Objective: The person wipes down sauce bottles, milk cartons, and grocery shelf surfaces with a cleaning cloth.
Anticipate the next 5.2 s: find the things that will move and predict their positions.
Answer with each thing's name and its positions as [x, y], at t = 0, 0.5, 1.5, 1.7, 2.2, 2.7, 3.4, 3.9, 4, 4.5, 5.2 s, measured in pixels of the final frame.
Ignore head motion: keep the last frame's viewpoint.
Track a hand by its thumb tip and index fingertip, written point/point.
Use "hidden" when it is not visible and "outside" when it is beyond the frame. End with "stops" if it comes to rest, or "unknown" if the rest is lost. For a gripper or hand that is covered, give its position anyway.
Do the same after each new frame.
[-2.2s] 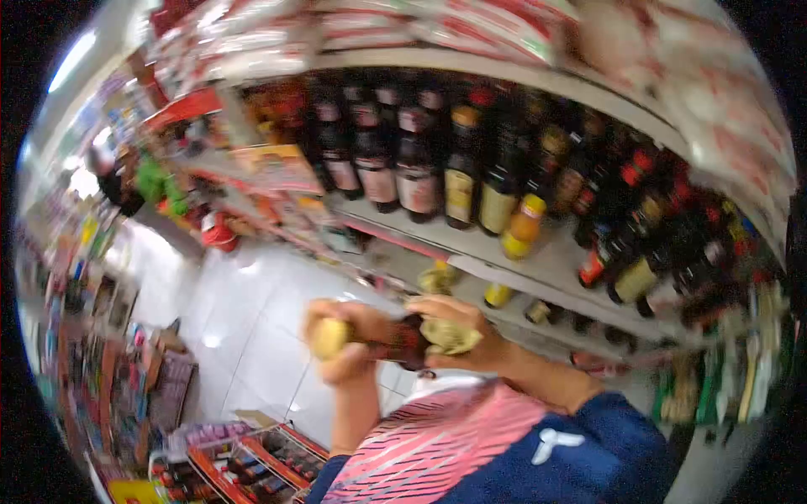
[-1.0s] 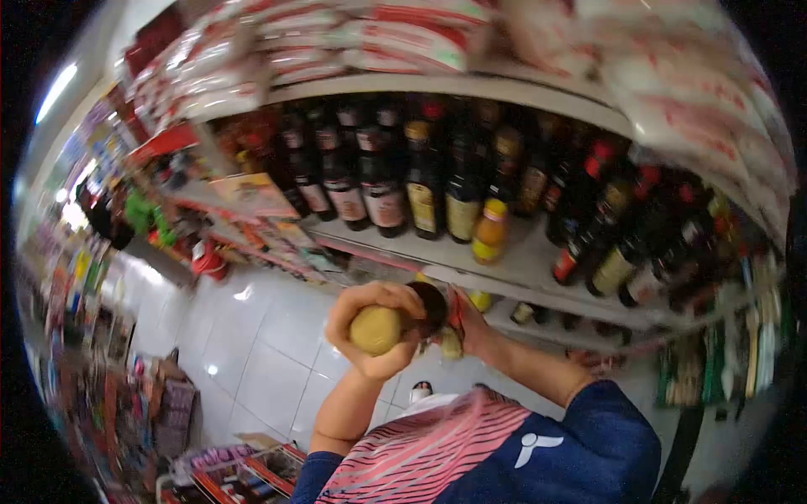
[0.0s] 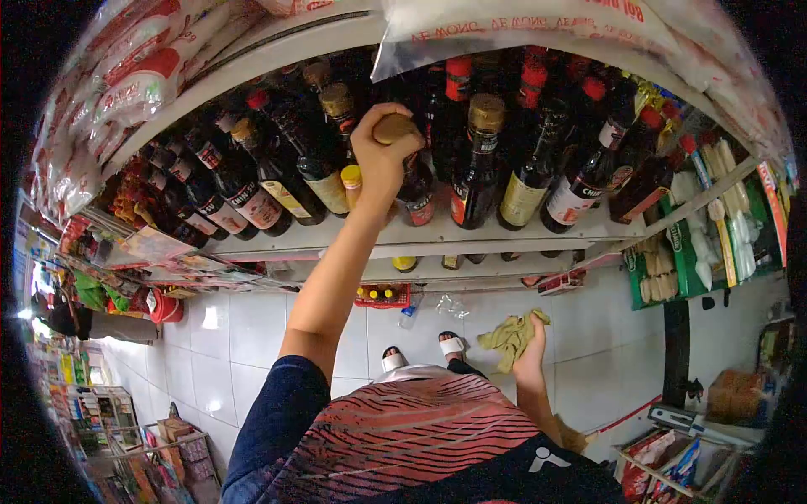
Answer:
yellow-green cleaning cloth: [509, 338] [506, 323] [503, 420] [509, 384] [623, 387] [684, 356] [739, 243] [787, 256] [788, 252] [775, 207] [739, 131]
left hand: [416, 138]/[405, 116] [421, 112]/[412, 91] [442, 368]/[448, 346] [452, 383]/[460, 360] [622, 373]/[627, 369] [685, 344]/[683, 344] [742, 232]/[738, 224] [786, 259]/[790, 255] [786, 259]/[790, 255] [774, 205]/[777, 202] [740, 122]/[740, 118]
right hand: [534, 315]/[515, 316] [528, 297]/[515, 300] [522, 406]/[522, 401] [514, 372]/[514, 361] [612, 393]/[628, 379] [693, 355]/[697, 348] [772, 282]/[776, 279] [787, 262]/[789, 264] stops

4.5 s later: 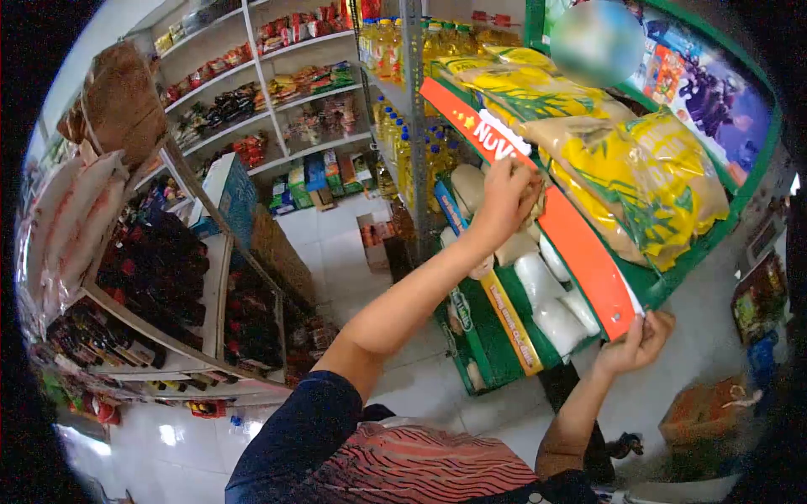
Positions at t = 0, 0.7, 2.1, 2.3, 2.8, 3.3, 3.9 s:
yellow-green cleaning cloth: [533, 195] [447, 112] [609, 258] [637, 303] [516, 182] [444, 111] [432, 99]
left hand: [532, 193]/[531, 180] [442, 96]/[440, 90] [600, 279]/[600, 270] [626, 326]/[627, 312] [516, 166]/[515, 154] [443, 95]/[436, 88] [428, 85]/[427, 79]
right hand: [637, 316]/[644, 315] [630, 333]/[654, 324] [639, 321]/[649, 320] [635, 319]/[644, 318] [643, 320]/[648, 323] [651, 326]/[652, 328] [665, 349]/[671, 341]

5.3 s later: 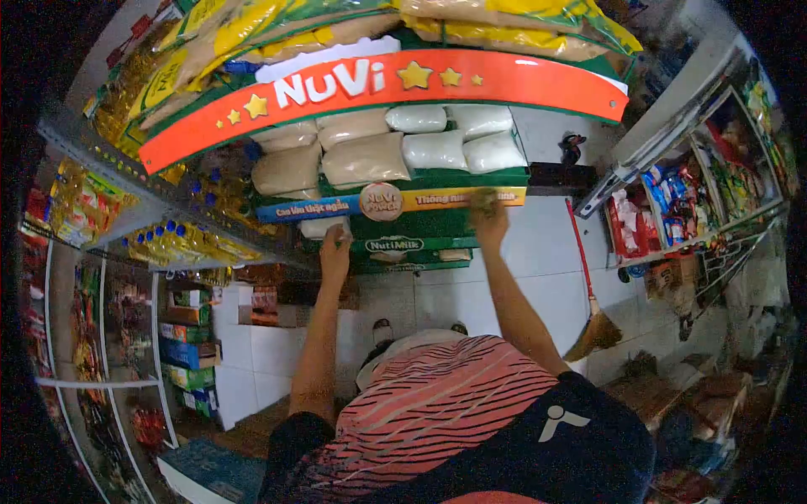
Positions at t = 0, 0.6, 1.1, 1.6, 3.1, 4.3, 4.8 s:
yellow-green cleaning cloth: [483, 202] [390, 210] [385, 205] [364, 197] [277, 324] [202, 502] outside
left hand: [347, 236]/[341, 227] [320, 218]/[318, 209] [320, 222]/[316, 208] [323, 225]/[317, 212] [260, 363]/[249, 361] [228, 503]/outside outside
right hand: [471, 208]/[482, 196] [395, 216]/[404, 203] [380, 212]/[390, 199] [361, 204]/[371, 194] [279, 324]/[269, 320] [199, 498]/[198, 502] outside

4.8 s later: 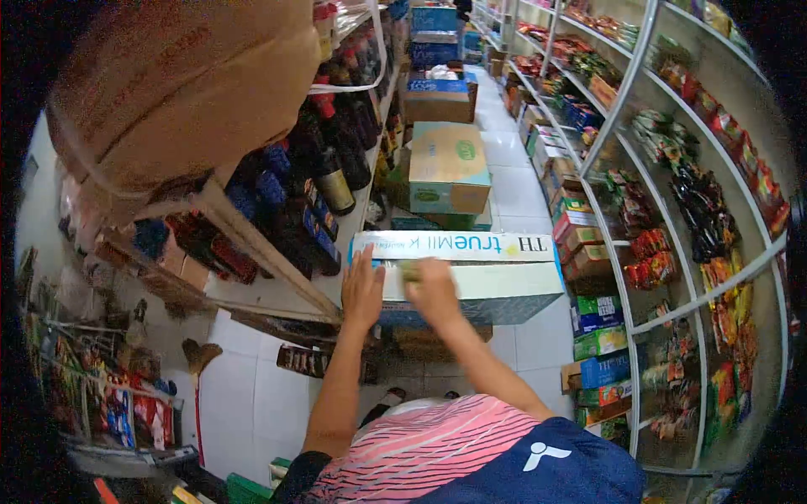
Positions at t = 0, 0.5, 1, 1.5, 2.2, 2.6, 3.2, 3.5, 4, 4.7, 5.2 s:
yellow-green cleaning cloth: [410, 270] [528, 261] [478, 267] [374, 270] [402, 236] [389, 284] [423, 296] [469, 325] [526, 308] [559, 297] [530, 324]
left hand: [383, 267]/[369, 247] [397, 278]/[377, 254] unknown
right hand: [415, 280]/[418, 272] [520, 263]/[528, 260] [477, 275]/[478, 269] [386, 281]/[384, 271] [410, 245]/[408, 234] [397, 296]/[391, 284] [424, 330]/[411, 322] [474, 334]/[460, 324] [520, 326]/[513, 317] [570, 293]/[564, 280] [539, 285]/[526, 284]

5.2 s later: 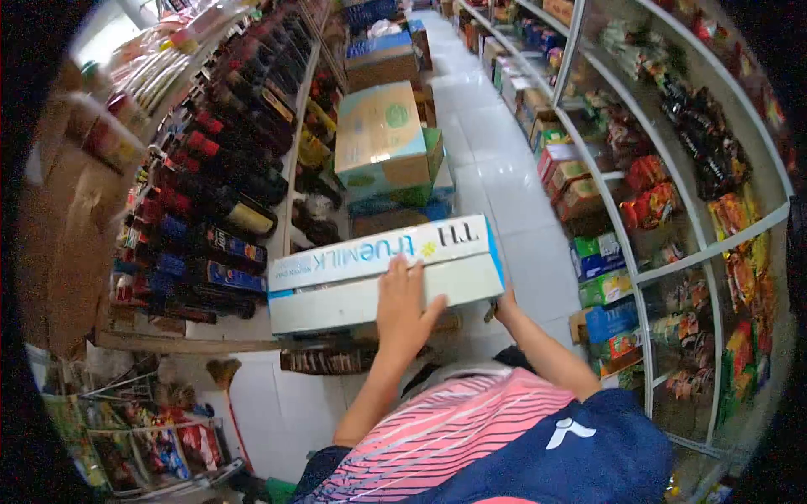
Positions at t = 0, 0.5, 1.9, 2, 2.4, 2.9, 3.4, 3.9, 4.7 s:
yellow-green cleaning cloth: [493, 309] [498, 261] [380, 244] [355, 239] [376, 259] [294, 260] [341, 259] [383, 258] [386, 261]
left hand: [436, 295]/[412, 263] [491, 245]/[458, 227] [371, 241]/[334, 250] [329, 250]/[296, 263] [302, 265]/[276, 279] stops
right hand: [498, 263]/[484, 261] [494, 250]/[486, 244] [382, 237]/[371, 244] [356, 230]/[341, 238] [372, 265]/[363, 269] [300, 261]/[293, 264] [348, 276]/[340, 281] [412, 254]/[392, 260] [404, 257]/[381, 264]

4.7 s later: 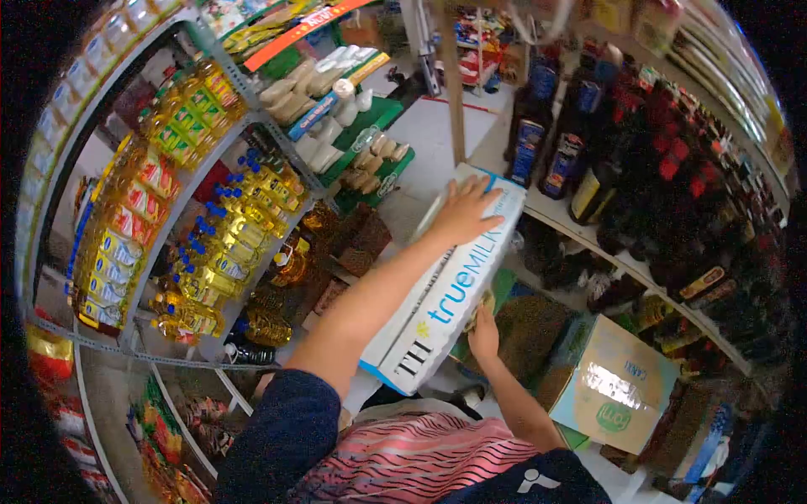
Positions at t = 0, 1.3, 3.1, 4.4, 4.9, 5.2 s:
yellow-green cleaning cloth: [483, 309] [389, 313] [390, 294] [423, 416] [578, 472] [593, 412]
left hand: [499, 220]/[499, 190] [387, 329]/[398, 308] [411, 301]/[420, 288] [425, 417]/[435, 412] [545, 466]/[551, 449] [546, 422]/[557, 401]
right hand: [476, 327]/[483, 302] [356, 317]/[369, 288] [356, 317]/[375, 288] [450, 453]/[463, 441] [566, 473]/[587, 468] [580, 419]/[599, 412]

